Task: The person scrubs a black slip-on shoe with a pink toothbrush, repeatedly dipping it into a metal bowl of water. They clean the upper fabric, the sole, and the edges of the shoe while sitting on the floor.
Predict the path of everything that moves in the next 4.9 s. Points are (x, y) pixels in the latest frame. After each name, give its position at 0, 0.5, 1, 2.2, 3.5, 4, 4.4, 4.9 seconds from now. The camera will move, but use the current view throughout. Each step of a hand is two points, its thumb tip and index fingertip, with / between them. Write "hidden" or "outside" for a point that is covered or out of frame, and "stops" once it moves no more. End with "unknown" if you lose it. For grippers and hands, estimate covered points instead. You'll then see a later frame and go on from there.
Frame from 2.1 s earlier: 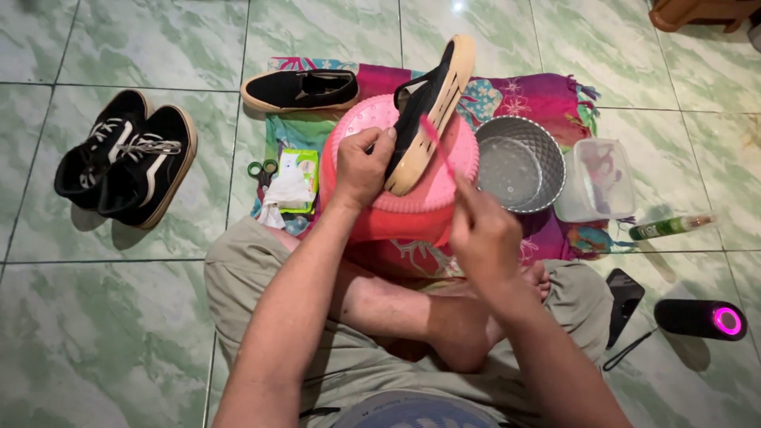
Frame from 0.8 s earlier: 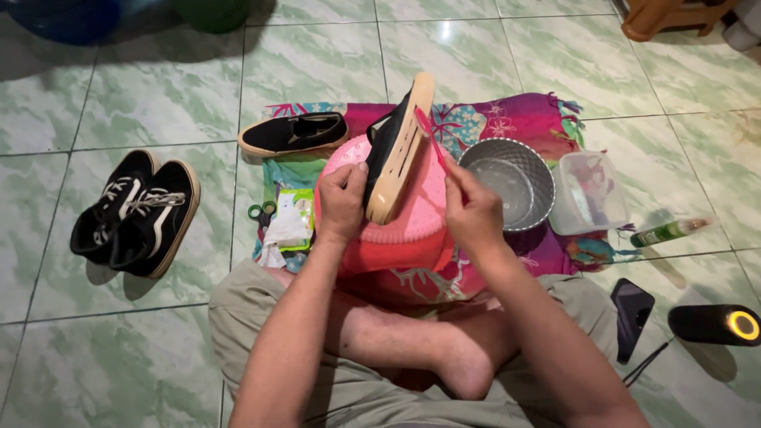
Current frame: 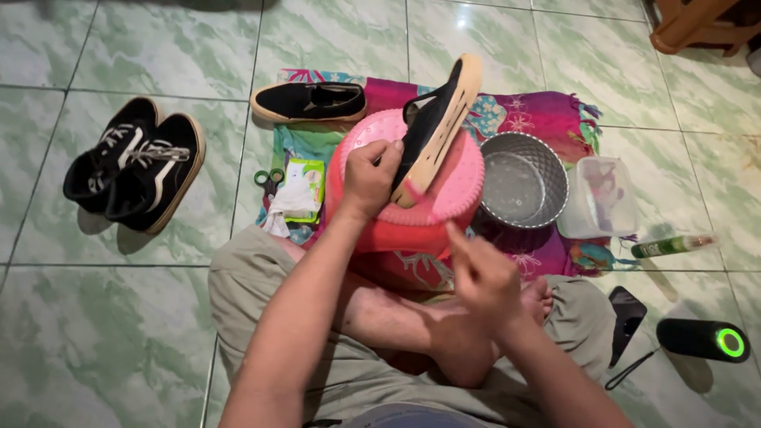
black slip-on shoe: (436, 128) (428, 129) stops
pink toothbrush: (438, 214) (494, 189) (436, 180) (472, 115) (423, 186) (444, 179) (413, 186) (426, 182)
left hand: (397, 142)/(396, 164) (394, 138)/(381, 169) stops
right hand: (457, 248)/(445, 229) (533, 210)/(518, 193) (463, 177)/(456, 172) (494, 71)/(489, 99) (415, 174)/(425, 178) (447, 162)/(450, 169) (424, 168)/(431, 175) (435, 165)/(439, 167)

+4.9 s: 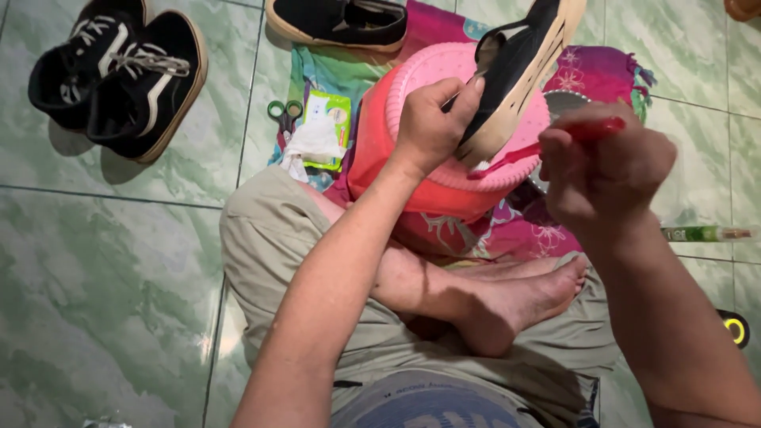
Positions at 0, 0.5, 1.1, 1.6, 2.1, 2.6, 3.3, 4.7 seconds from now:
black slip-on shoe: (518, 74) (515, 71) (512, 69) (516, 69) (518, 74) (508, 72) (511, 72) (489, 65)
pink toothbrush: (537, 147) (544, 147) (596, 127) (577, 136) (597, 82) (527, 142) (502, 171) (569, 59)
left hand: (476, 82)/(448, 118) (475, 84)/(446, 119) (472, 78)/(445, 115) (472, 80)/(448, 117) (471, 81)/(444, 119) (454, 82)/(453, 107) (462, 83)/(454, 112) (436, 81)/(431, 111)
right hand: (561, 127)/(557, 130) (586, 132)/(580, 130) (647, 105)/(618, 116) (611, 116)/(596, 118) (670, 46)/(640, 71) (538, 188)/(553, 153) (520, 215)/(514, 185) (568, 104)/(567, 74)

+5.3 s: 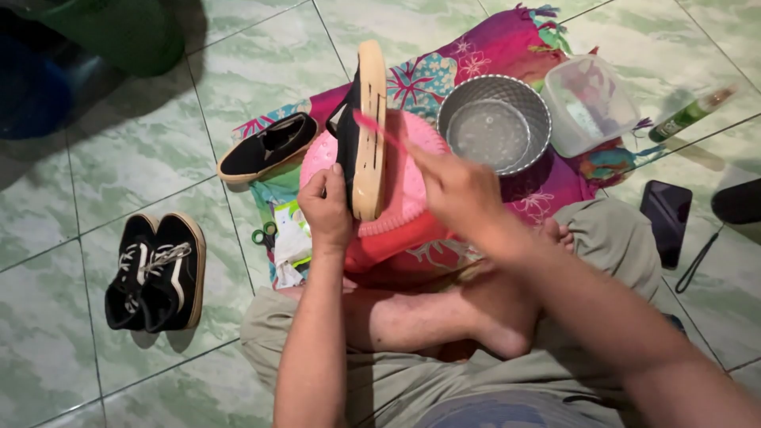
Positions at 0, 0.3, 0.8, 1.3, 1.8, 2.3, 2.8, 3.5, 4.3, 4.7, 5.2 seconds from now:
pink toothbrush: (395, 140) (391, 122) (388, 109) (405, 138) (406, 152) (406, 201) (401, 168) (402, 205) (397, 181) (403, 131) (405, 166)
right hand: (424, 169)/(406, 152) (415, 153)/(397, 136) (414, 141)/(399, 122) (425, 169)/(413, 150) (428, 177)/(414, 159) (427, 227)/(412, 203) (426, 202)/(413, 178) (428, 231)/(413, 208) (425, 217)/(410, 194) (432, 191)/(420, 167) (427, 195)/(414, 173)

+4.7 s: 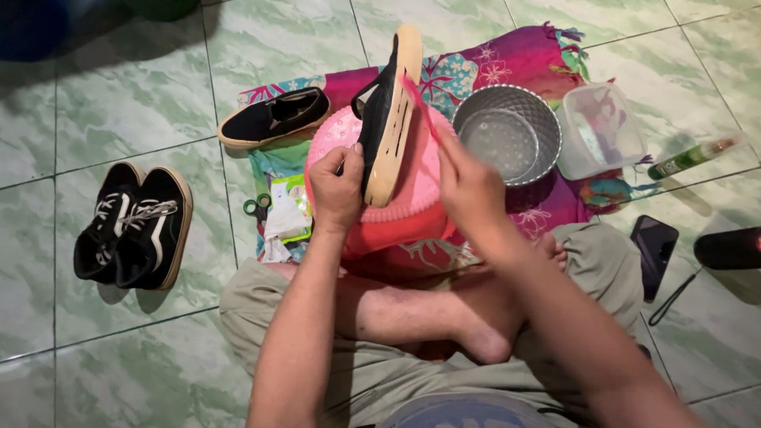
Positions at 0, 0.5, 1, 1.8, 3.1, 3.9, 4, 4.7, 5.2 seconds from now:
black slip-on shoe: (389, 117) (389, 118) (385, 118) (390, 115) (370, 129) (373, 126) (379, 130) (378, 130) (358, 126)
pink toothbrush: (428, 121) (425, 156) (434, 103) (424, 186) (534, 152) (509, 166) (487, 199) (441, 160) (420, 170)
left hand: (356, 144)/(361, 163) (358, 146)/(363, 165) (355, 148)/(359, 169) (353, 144)/(359, 164) (327, 126)/(346, 108) (334, 121)/(346, 102) (348, 128)/(354, 107) (352, 119)/(359, 115) (323, 103)/(342, 102)
right hand: (445, 186)/(439, 161) (441, 189)/(433, 165) (447, 146)/(440, 121) (443, 219)/(434, 198) (538, 176)/(543, 170) (537, 197)/(531, 176) (521, 219)/(504, 201) (484, 201)/(464, 183) (464, 205)/(443, 190)

